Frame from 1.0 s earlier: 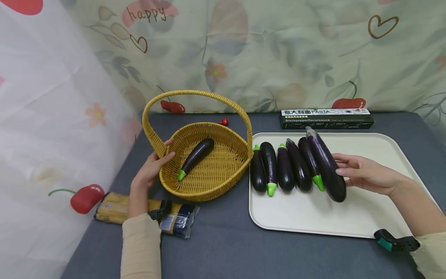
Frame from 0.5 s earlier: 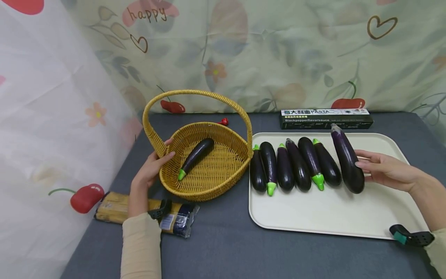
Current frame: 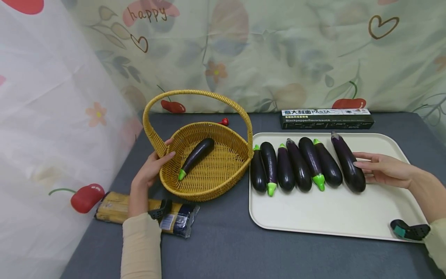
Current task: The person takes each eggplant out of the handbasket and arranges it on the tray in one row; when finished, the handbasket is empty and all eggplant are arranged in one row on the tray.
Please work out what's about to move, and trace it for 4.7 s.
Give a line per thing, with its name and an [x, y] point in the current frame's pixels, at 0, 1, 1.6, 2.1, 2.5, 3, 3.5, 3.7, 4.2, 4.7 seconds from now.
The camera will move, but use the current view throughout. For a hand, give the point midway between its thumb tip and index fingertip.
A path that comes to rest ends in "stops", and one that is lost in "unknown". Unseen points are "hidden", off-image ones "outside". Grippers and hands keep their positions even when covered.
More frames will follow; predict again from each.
right hand: [349, 159] [341, 157] [350, 145] [339, 138] [311, 145] [269, 157] [230, 156] [219, 153] [209, 144] [207, 143]

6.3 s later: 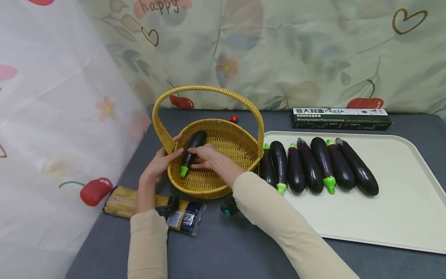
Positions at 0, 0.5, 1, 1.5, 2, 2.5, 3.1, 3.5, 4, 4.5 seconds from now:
dark eggplant with green stem: [192, 152] [199, 151] [204, 146] [208, 159] [227, 173] [268, 178] [311, 176] [345, 169] [378, 156] [380, 158]
right hand: [193, 148] [199, 146] [207, 140] [212, 151] [229, 164] [267, 170] [312, 168] [345, 160] [377, 148] [378, 150]

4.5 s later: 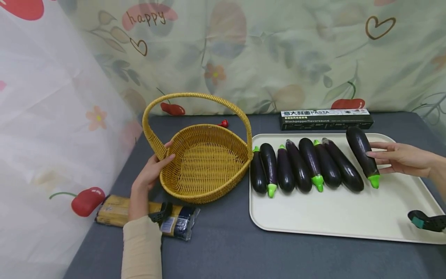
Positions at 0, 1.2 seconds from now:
dark eggplant with green stem: [363, 155] [354, 161]
right hand: [362, 148] [353, 153]

